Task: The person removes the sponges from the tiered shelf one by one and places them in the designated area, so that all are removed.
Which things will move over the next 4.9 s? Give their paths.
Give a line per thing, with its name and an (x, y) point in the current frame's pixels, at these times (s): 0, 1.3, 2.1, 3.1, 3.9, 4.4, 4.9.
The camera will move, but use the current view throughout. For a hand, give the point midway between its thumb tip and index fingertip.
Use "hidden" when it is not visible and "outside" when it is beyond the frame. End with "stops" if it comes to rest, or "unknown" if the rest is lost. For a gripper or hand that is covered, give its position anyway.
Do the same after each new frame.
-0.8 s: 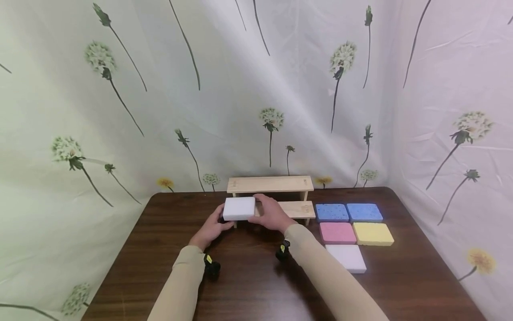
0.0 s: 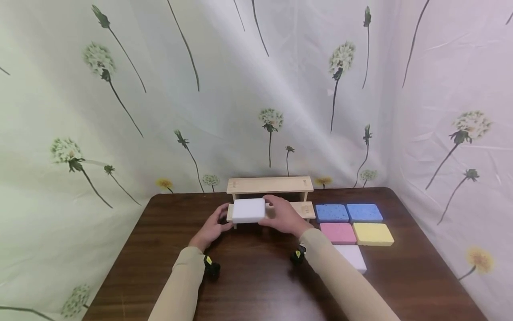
white sponge: (248, 210) (279, 214) (299, 219) (325, 228) (354, 230) (363, 234) (371, 237)
right hand: (251, 209) (281, 214) (301, 219) (325, 227) (355, 231) (365, 234) (372, 239)

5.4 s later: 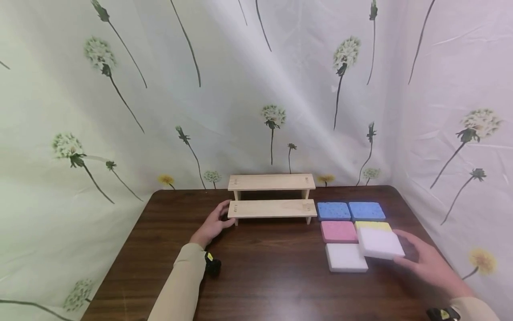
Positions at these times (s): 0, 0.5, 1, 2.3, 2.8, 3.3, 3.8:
white sponge: (380, 243) (386, 250) (391, 257) (385, 256) stops
right hand: (382, 244) (387, 249) (392, 258) (384, 257) stops

